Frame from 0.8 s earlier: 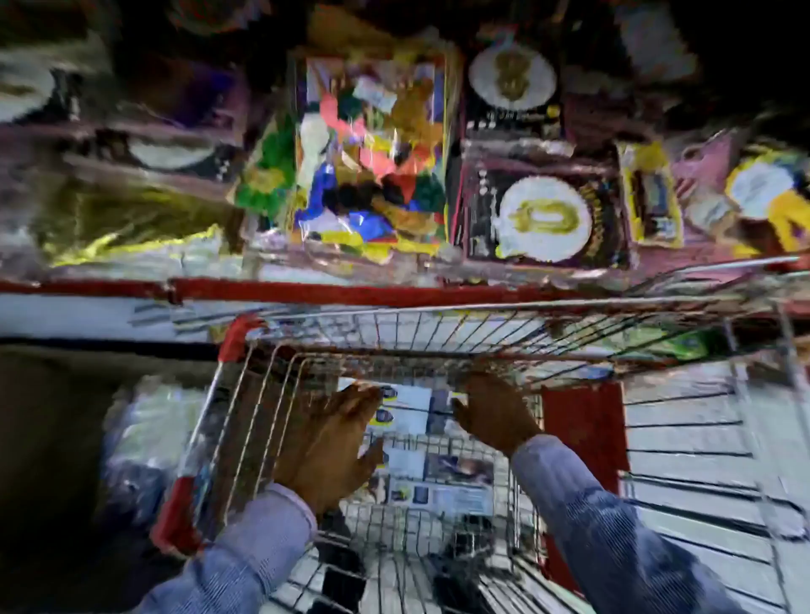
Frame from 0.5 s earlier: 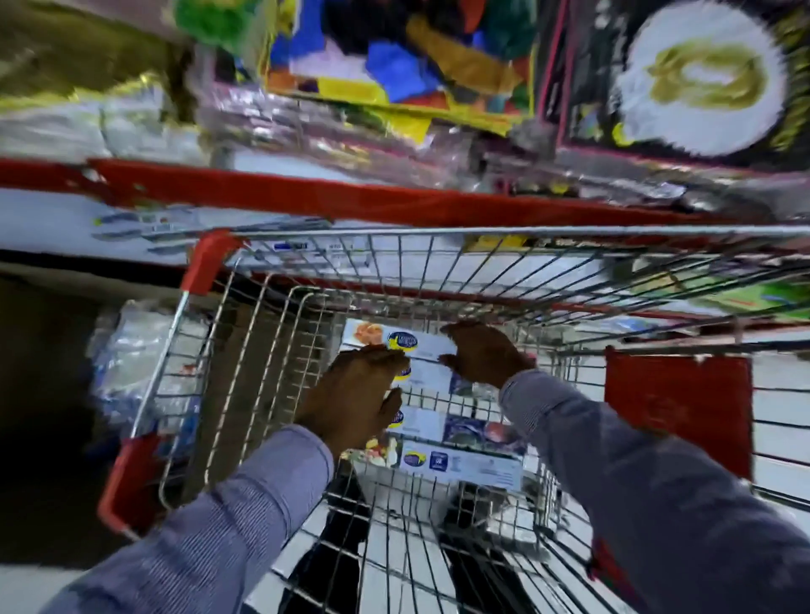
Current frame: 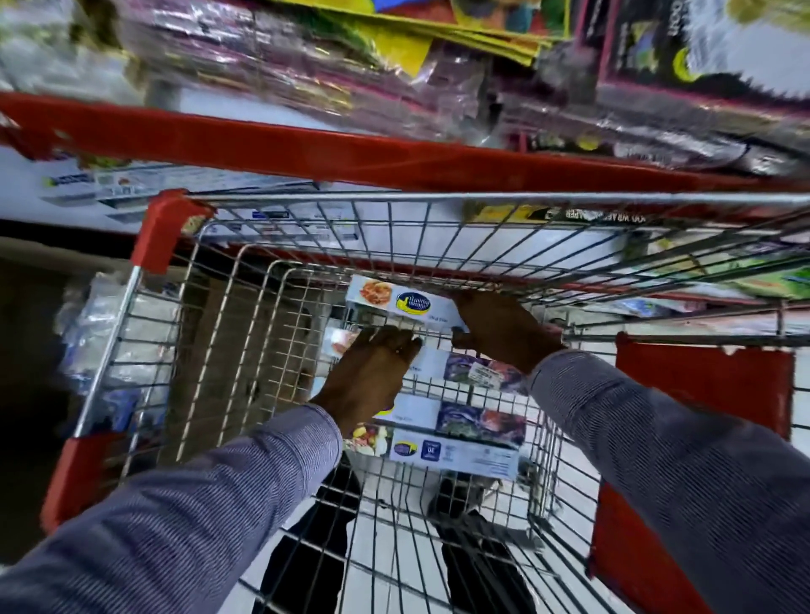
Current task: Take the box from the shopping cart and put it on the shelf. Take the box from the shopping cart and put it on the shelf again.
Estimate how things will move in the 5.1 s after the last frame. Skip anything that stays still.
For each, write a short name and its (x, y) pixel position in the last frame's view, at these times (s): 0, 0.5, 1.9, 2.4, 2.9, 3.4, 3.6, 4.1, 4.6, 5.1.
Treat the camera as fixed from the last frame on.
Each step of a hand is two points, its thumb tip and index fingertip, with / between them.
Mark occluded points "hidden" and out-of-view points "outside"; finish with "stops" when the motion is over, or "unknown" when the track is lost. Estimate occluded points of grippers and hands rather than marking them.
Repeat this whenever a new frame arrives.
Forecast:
light blue cling film box: (425, 362) (437, 395) hidden hidden hidden hidden hidden hidden hidden hidden
left hand: (388, 367)/(414, 332) (396, 404)/(423, 352) unknown

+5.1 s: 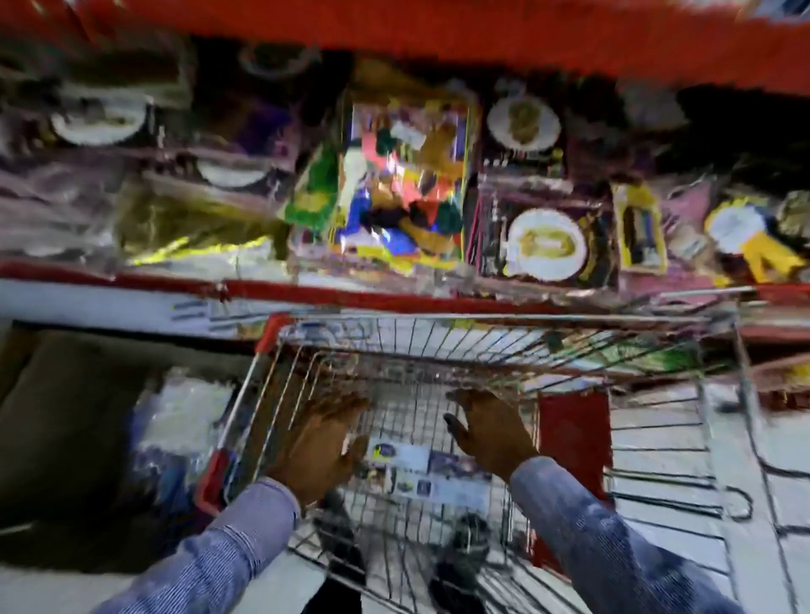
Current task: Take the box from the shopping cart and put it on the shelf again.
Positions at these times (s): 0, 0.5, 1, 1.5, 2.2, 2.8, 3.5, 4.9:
light blue cling film box: (418, 460) (401, 459) (415, 418) (428, 360) hidden outside outside outside
light blue cling film box: (418, 487) (418, 487) (418, 493) (433, 462) outside outside outside outside
left hand: (377, 424)/(363, 401) (369, 476)/(376, 466) (389, 482)/(388, 478) (381, 479)/(395, 439) outside outside outside outside
right hand: (448, 417)/(450, 393) (419, 471)/(421, 447) (430, 439)/(435, 415) (445, 379)/(446, 339) outside outside outside outside

